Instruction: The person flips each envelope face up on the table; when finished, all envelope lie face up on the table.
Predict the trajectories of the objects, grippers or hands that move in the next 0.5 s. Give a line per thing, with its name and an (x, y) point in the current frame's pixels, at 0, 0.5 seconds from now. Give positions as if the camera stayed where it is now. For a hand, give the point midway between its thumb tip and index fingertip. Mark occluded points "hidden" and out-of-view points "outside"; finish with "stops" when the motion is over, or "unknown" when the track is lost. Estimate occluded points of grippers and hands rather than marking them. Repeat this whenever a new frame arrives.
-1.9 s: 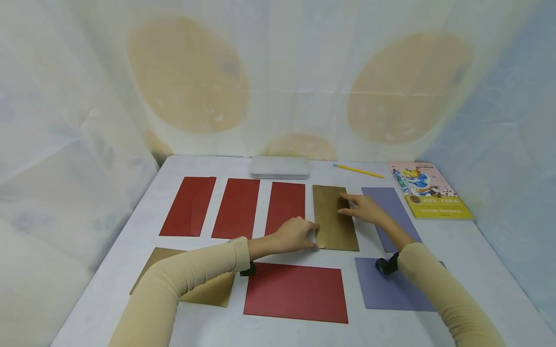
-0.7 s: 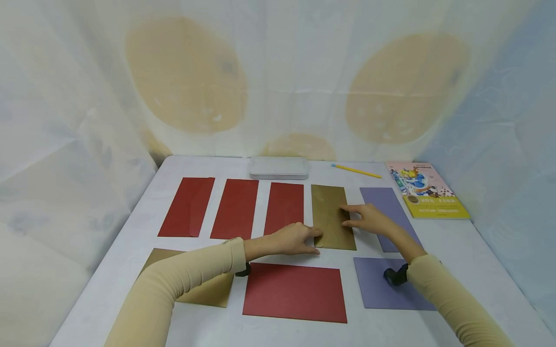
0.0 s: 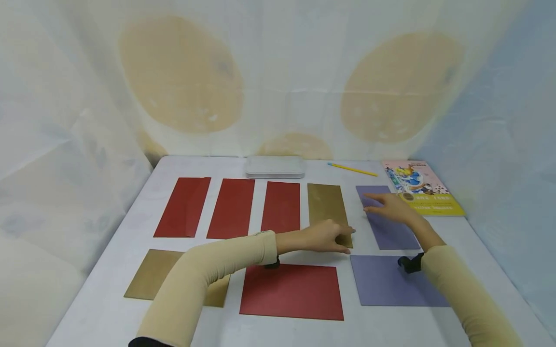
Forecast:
left hand: (354, 242) (380, 242)
right hand: (365, 201) (378, 192)

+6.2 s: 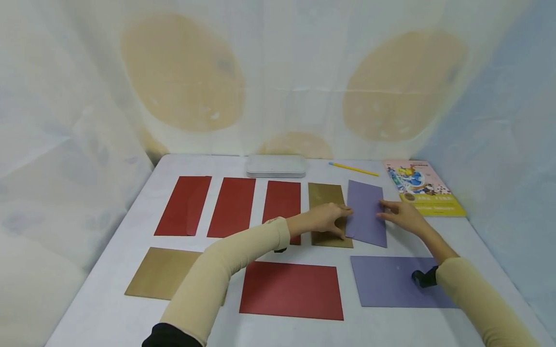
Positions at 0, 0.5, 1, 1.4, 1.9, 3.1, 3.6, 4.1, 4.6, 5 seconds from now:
left hand: (350, 225) (362, 231) (371, 234) (367, 237) (368, 239) (377, 272) (373, 288) stops
right hand: (379, 207) (384, 208) (384, 210) (383, 213) (382, 215) (402, 240) (419, 280) (425, 295) (426, 294) (433, 291)

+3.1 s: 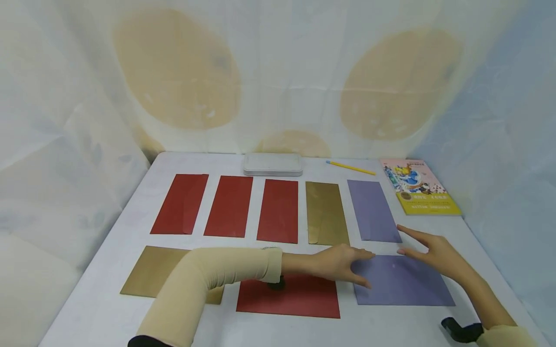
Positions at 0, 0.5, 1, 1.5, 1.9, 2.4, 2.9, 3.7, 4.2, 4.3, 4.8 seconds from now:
purple envelope: (399, 280) (399, 280) (398, 280) (397, 282) (399, 280) (406, 277) (403, 276) (402, 264) (397, 259) (396, 260) (397, 271)
left hand: (373, 271) (369, 286) (366, 289) (366, 291) (370, 290) (375, 284) (377, 286) (365, 260) (361, 250) (360, 250) (357, 256)
right hand: (399, 238) (414, 279) (420, 293) (421, 292) (428, 290) (442, 277) (446, 272) (455, 254) (442, 245) (438, 244) (434, 258)

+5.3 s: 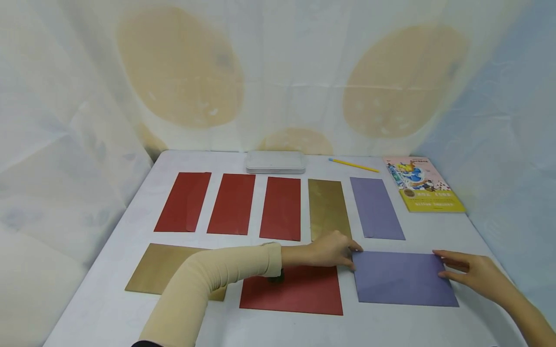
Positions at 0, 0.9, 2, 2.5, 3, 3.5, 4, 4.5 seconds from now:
red envelope: (292, 286) (292, 286) (292, 286) (292, 286) (292, 286) (291, 283) (291, 281) (291, 273)
left hand: (359, 261) (357, 278) (327, 280) (286, 282) (257, 290) (256, 289) (253, 286) (250, 275)
right hand: (435, 265) (427, 276) (400, 271) (349, 282) (325, 295) (324, 296) (330, 300) (334, 288)

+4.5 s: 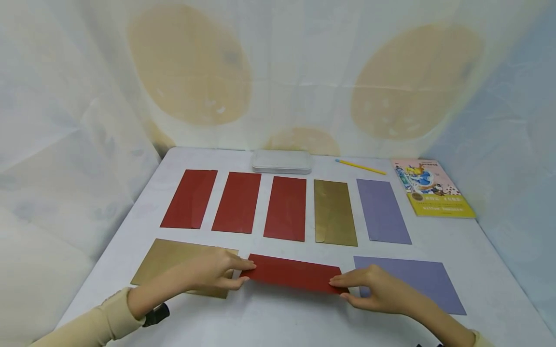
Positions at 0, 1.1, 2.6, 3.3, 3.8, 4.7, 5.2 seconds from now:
left hand: (253, 274) (252, 258) (262, 255) (260, 260) (258, 270) (224, 265) (184, 266)
right hand: (337, 291) (340, 264) (333, 261) (333, 268) (334, 276) (301, 255) (257, 253)

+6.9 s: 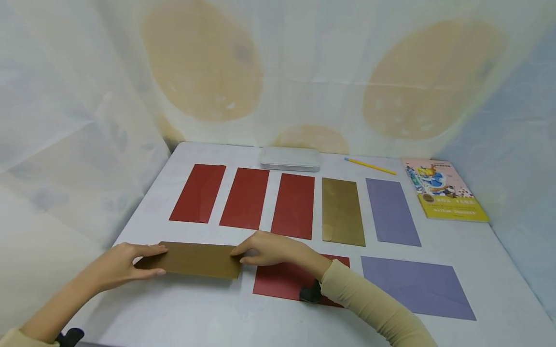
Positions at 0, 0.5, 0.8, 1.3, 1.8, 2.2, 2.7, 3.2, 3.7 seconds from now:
gold envelope: (192, 259) (196, 254) (197, 251) (196, 245) (198, 241) (198, 247) (199, 258) stops
left hand: (167, 262) (164, 253) (166, 248) (164, 235) (163, 228) (167, 234) (175, 242) (178, 239) (178, 244)
right hand: (238, 259) (240, 257) (233, 251) (238, 240) (237, 232) (238, 231) (242, 240) (242, 242) (247, 247)

